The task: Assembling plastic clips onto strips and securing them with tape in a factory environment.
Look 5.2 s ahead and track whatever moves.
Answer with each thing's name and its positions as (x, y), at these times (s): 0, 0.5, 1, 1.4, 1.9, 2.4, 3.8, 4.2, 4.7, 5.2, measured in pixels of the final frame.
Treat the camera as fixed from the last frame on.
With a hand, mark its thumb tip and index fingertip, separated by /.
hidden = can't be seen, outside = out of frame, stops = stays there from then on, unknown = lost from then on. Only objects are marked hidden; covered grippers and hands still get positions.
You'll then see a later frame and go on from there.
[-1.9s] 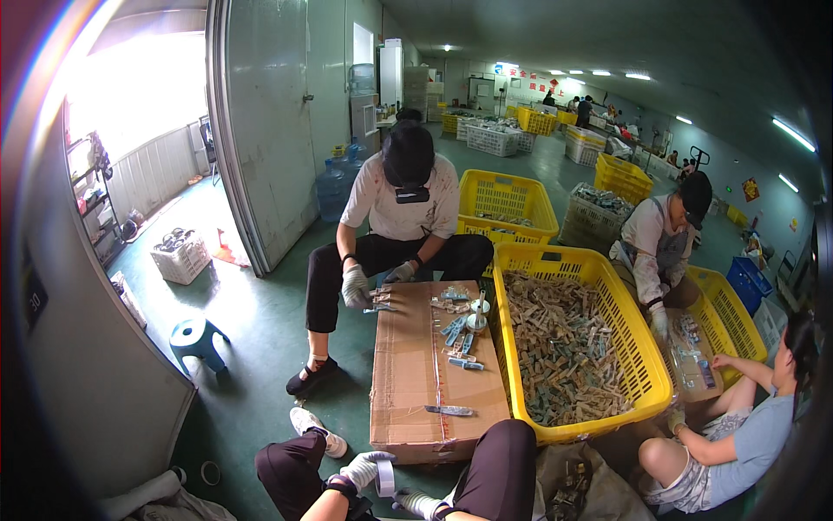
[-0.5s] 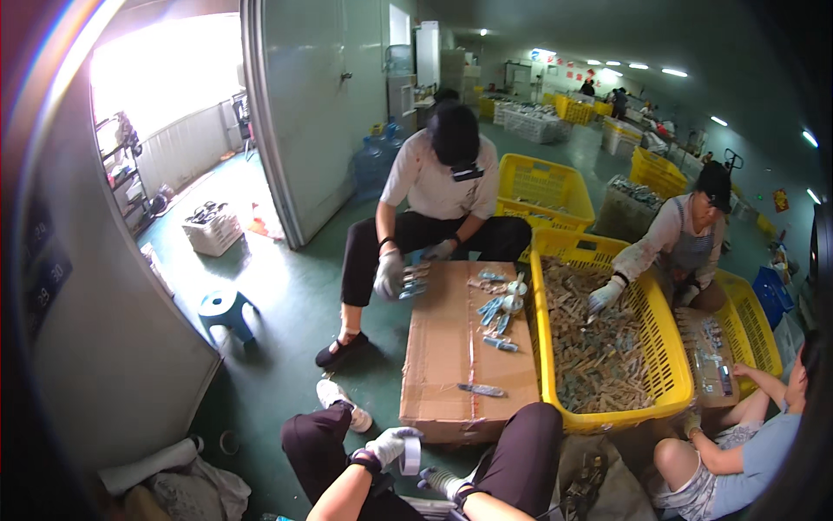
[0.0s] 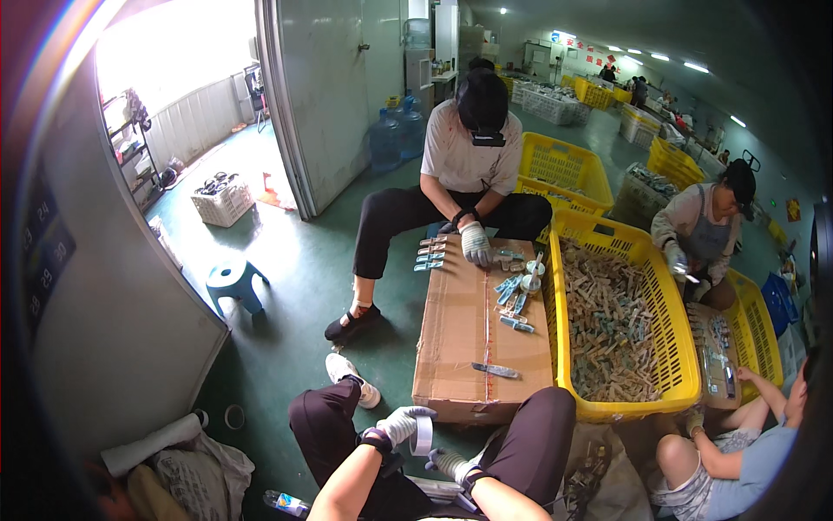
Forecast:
metal spindle with round base: hidden hidden hidden hidden hidden hidden hidden hidden (567, 499) (600, 311)
metal spindle with round base: hidden hidden hidden hidden hidden hidden hidden hidden (582, 472) (629, 293)
right hand: (429, 453)/(427, 460) (431, 454)/(428, 456) (428, 452)/(426, 457) (426, 452)/(423, 457) (420, 452)/(416, 456) (564, 431)/(579, 412) (552, 487)/(558, 486) (575, 450)/(578, 442) (580, 476)/(581, 473) (616, 302)/(616, 293)

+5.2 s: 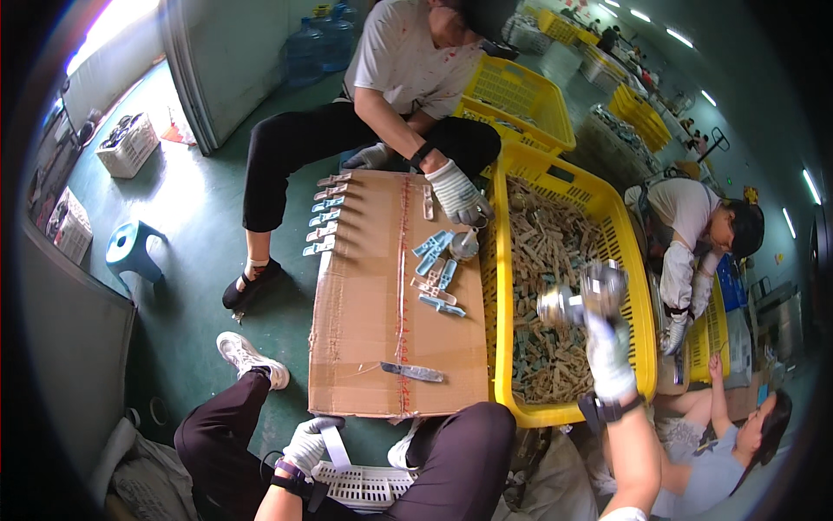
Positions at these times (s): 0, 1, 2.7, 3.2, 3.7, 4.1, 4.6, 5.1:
metal spindle with round base: (560, 307) (465, 215) stops
metal spindle with round base: (601, 287) (481, 161) (466, 191) stops
handful of plastic clips: hidden hidden hidden (519, 319) (532, 331) (496, 285) (421, 239) (418, 263)
left hand: (339, 432)/(339, 422) (342, 445)/(341, 431) (338, 443)/(338, 439) (337, 443)/(335, 435) (336, 440)/(336, 433) stops
right hand: (589, 312)/(588, 294) (479, 180)/(478, 179) (494, 335)/(519, 317) (505, 308)/(521, 306) (530, 319)/(534, 310) (501, 273)/(505, 249) (422, 219)/(437, 208) (470, 268)/(476, 251)

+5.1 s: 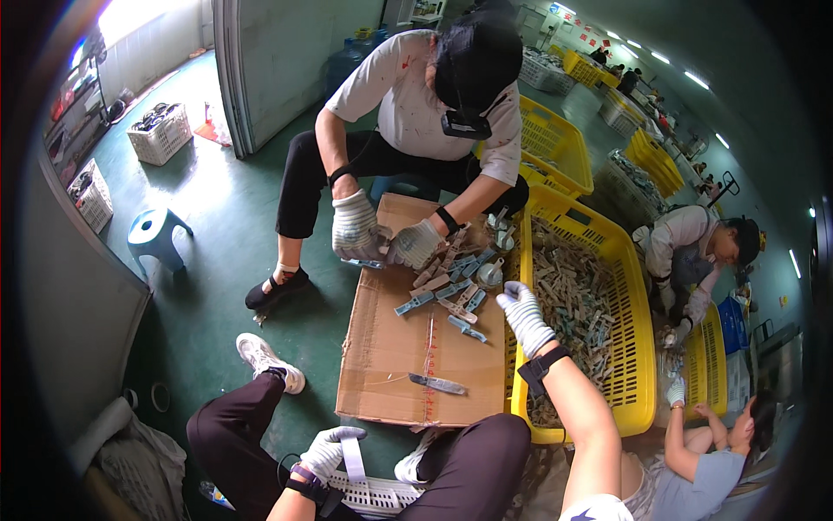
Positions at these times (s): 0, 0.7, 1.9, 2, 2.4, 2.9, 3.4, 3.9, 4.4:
small knife with wrapped handle: (437, 384) (437, 384) (423, 389) (407, 406) (398, 455) (390, 453) (384, 429) (365, 413) (364, 411)
right hand: (497, 297)/(503, 282) (503, 235)/(507, 239) (424, 397)/(427, 394) (412, 419)/(416, 412) (392, 465)/(392, 465) (388, 465)/(387, 462) (381, 433)/(381, 427) (364, 424)/(364, 402) (351, 442)/(361, 399)

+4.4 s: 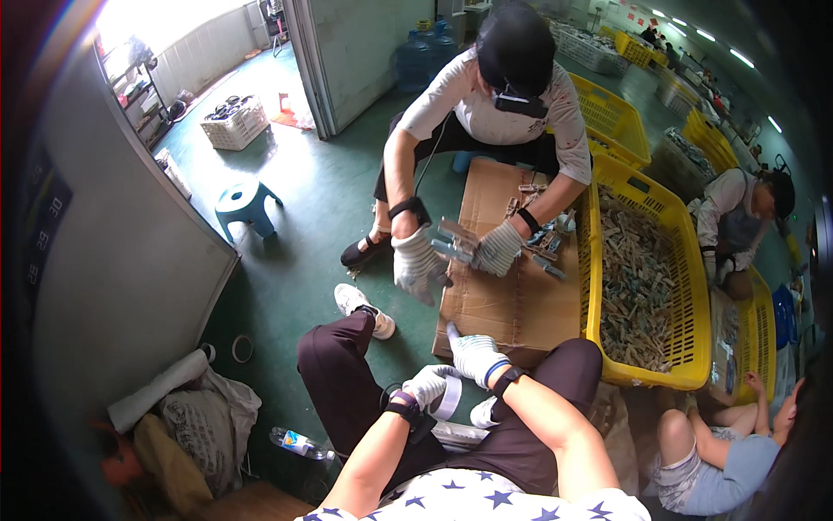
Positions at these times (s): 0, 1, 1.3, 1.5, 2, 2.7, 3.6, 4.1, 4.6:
roll of tape: (445, 396) (469, 360) (470, 328) (472, 288) (516, 294) (510, 285) stops
small knife with wrapped handle: (458, 336) (528, 301) stops
left hand: (451, 383)/(458, 376) (462, 361)/(469, 337) (464, 303)/(470, 293) (473, 261)/(478, 251) (495, 194)/(478, 186) (486, 183)/(468, 182) (456, 203)/(463, 188) (478, 187)/(464, 183) (479, 188)/(462, 187)
right hand: (445, 364)/(456, 325) (463, 375)/(463, 362) (471, 342)/(458, 332) (472, 305)/(458, 297) (517, 309)/(502, 292) (506, 307)/(496, 284) (497, 310)/(488, 285) stops

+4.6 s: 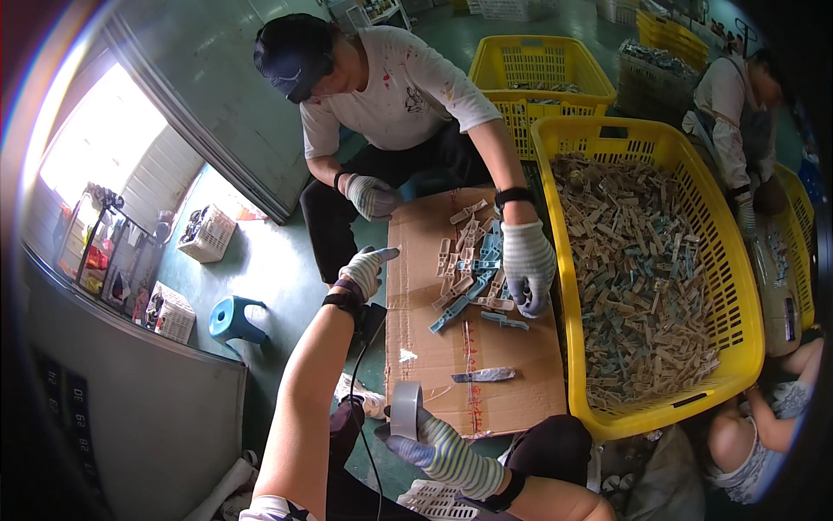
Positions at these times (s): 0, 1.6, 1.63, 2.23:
roll of tape: (406, 410) (390, 468) (387, 481) (414, 479)
left hand: (395, 251)/(386, 251) (355, 366)/(333, 331) (360, 392)/(338, 350) (405, 461)/(415, 440)
right hand: (392, 441)/(386, 410) (378, 492)/(373, 477) (379, 501)/(374, 488) (408, 478)/(403, 465)

